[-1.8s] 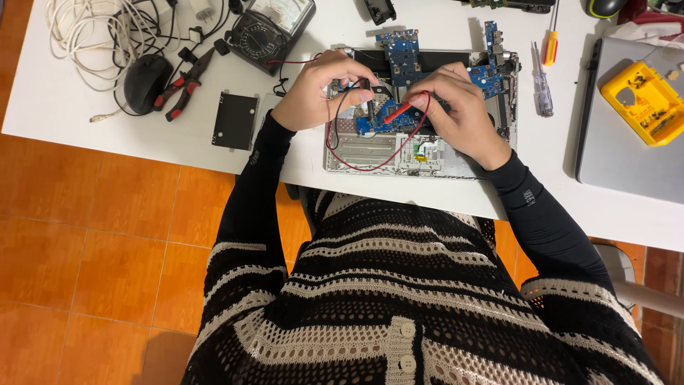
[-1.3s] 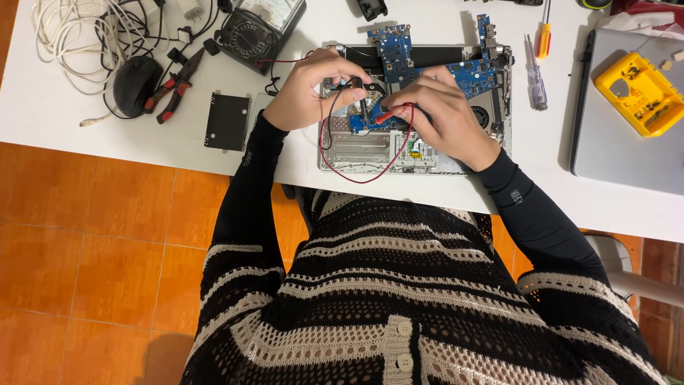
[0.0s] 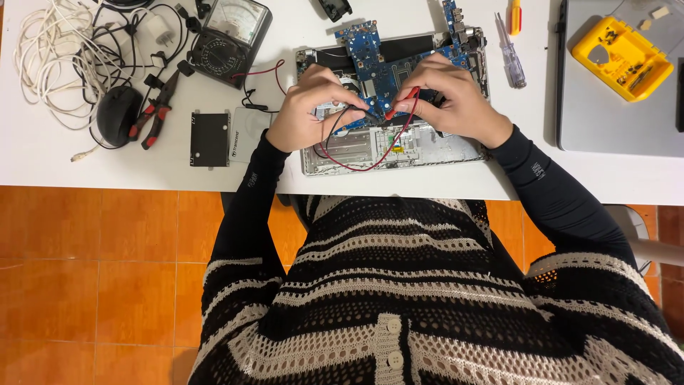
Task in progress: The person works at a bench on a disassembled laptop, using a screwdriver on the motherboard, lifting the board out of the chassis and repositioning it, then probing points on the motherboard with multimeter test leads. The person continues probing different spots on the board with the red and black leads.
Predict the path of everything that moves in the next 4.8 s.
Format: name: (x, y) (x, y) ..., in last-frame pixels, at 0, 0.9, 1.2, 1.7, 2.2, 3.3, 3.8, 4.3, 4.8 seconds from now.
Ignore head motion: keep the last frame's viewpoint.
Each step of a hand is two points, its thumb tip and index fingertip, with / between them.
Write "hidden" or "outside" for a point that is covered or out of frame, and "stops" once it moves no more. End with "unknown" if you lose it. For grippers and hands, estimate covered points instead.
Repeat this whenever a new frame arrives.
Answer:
red multimeter probe: (402, 104) (402, 107) (401, 107) (437, 75) (498, 42) (505, 37) (498, 31) (490, 37) (489, 33)
black multimeter probe: (363, 110) (357, 115) (357, 116) (366, 103) (427, 25) (468, 24) (462, 24) stops
left hand: (361, 119)/(360, 105) (358, 124)/(358, 109) (358, 124)/(358, 109) (361, 108)/(359, 94) (423, 22)/(420, 3) (469, 16)/(466, 1) (463, 18)/(460, 2) stops
right hand: (399, 112)/(402, 100) (400, 113)/(403, 99) (399, 112)/(403, 99) (436, 81)/(439, 69) (523, 20)/(517, 24) (526, 8)/(518, 18) (516, 8)/(508, 20) (504, 13)/(500, 24) (503, 16)/(499, 22)

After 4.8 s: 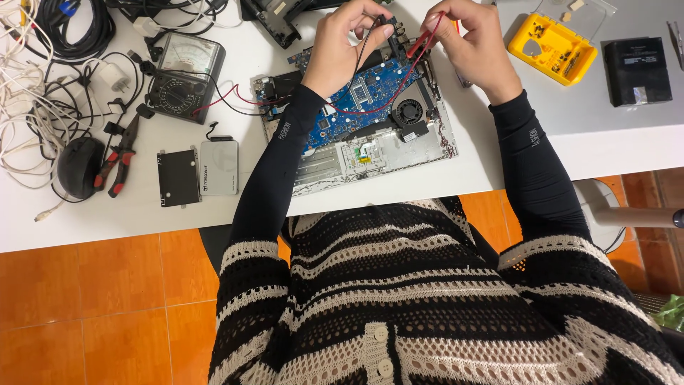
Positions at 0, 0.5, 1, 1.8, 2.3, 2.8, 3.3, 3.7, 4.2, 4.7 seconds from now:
red multimeter probe: (421, 40) (417, 41) (418, 41) (419, 40) (428, 6) (430, 9) (416, 16) (415, 17) (420, 15) (443, 12)
black multimeter probe: (391, 36) (390, 37) (389, 35) (389, 37) (374, 15) (373, 16) (367, 14) (368, 15) (368, 14) (374, 16)
left hand: (391, 31)/(386, 16) (390, 32)/(385, 16) (389, 31)/(384, 15) (387, 31)/(384, 18) (373, 18)/(366, 9) (368, 15)/(361, 5) stops
right hand: (430, 23)/(428, 28) (426, 26)/(426, 30) (426, 27)/(426, 31) (415, 37)/(417, 37) (434, 3)/(426, 7) (438, 2)/(428, 9) (424, 11)/(415, 13) (424, 13)/(417, 18) (429, 6)/(422, 15) outside

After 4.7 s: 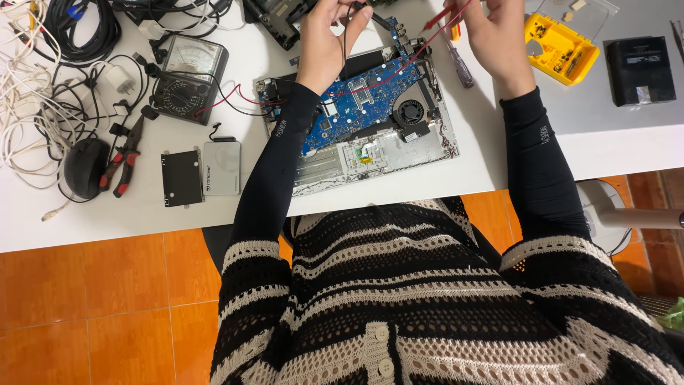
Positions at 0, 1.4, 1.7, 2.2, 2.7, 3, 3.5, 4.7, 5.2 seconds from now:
red multimeter probe: (444, 13) (406, 58) (403, 58) (402, 59) (399, 61) (399, 61) (399, 62) (431, 36) (417, 47)
black multimeter probe: (375, 17) (366, 63) (364, 62) (364, 58) (362, 60) (360, 58) (362, 59) (374, 54) (376, 62)
left hand: (369, 11)/(363, 2) (367, 58)/(360, 43) (367, 57)/(360, 42) (365, 53)/(358, 38) (365, 54)/(358, 40) (365, 52)/(358, 40) (365, 53)/(358, 41) (374, 54)/(366, 42) (377, 59)/(369, 48)
right hand: outside (406, 39)/(404, 54) (404, 41)/(402, 55) (403, 43)/(400, 56) (400, 51)/(399, 54) (398, 51)/(399, 53) (399, 50)/(399, 54) (433, 8)/(432, 25) (416, 19)/(418, 38)

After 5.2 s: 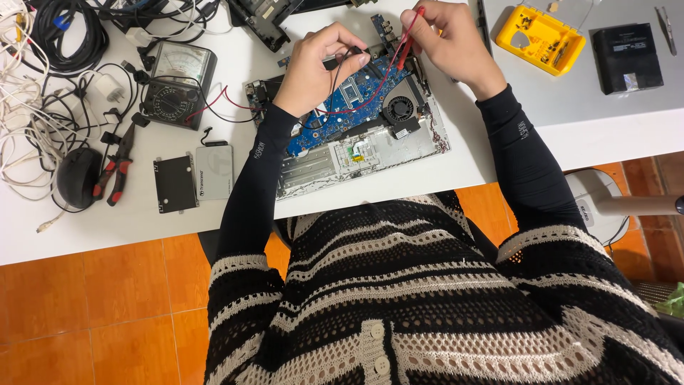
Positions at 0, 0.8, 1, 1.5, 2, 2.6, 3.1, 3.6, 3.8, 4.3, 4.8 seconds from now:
red multimeter probe: (407, 46) (401, 52) (407, 41) (419, 35) (419, 34) (414, 41) (418, 43) stops
black multimeter probe: (367, 62) (367, 62) (348, 58) (348, 57) (345, 59) (368, 62) (363, 52) stops
left hand: (367, 59)/(359, 48) (368, 60)/(360, 48) (369, 60)/(361, 49) (372, 61)/(364, 49) (370, 61)/(364, 50) (369, 62)/(362, 51) (380, 52)/(370, 44) stops
right hand: (404, 18)/(407, 37) (395, 27)/(398, 47) (404, 18)/(407, 38) (417, 7)/(420, 27) (414, 9)/(419, 27) (411, 21)/(418, 34) (411, 25)/(420, 37) stops

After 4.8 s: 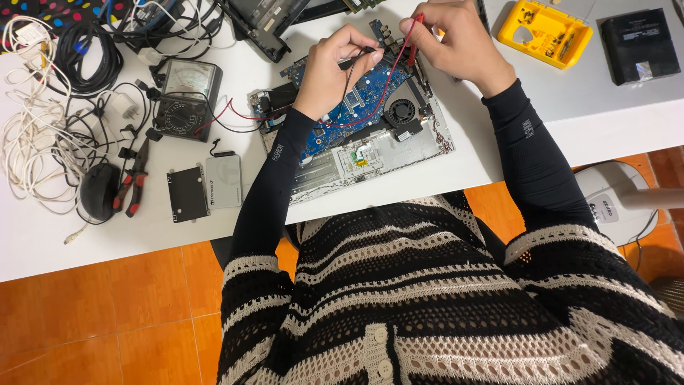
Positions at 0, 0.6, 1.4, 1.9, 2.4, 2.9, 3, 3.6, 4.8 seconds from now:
red multimeter probe: (414, 45) (413, 44) (390, 24) (386, 37) (395, 23) (405, 28) (399, 34) (378, 62) (372, 74)
black multimeter probe: (359, 57) (365, 47) (290, 64) (293, 85) (298, 93) (299, 93) (298, 93) (301, 90) (322, 88)
left hand: (379, 55)/(370, 47) (365, 45)/(357, 37) (276, 63)/(268, 54) (291, 82)/(281, 74) (297, 85)/(286, 78) (297, 86)/(287, 78) (296, 85)/(285, 77) (300, 86)/(289, 76) (320, 84)/(310, 76)
right hand: (404, 27)/(415, 40) (406, 28)/(414, 40) (404, 19)/(398, 32) (402, 19)/(397, 35) (406, 14)/(400, 31) (419, 2)/(412, 20) (413, 7)/(407, 28) (380, 42)/(381, 57) (370, 53)/(374, 71)

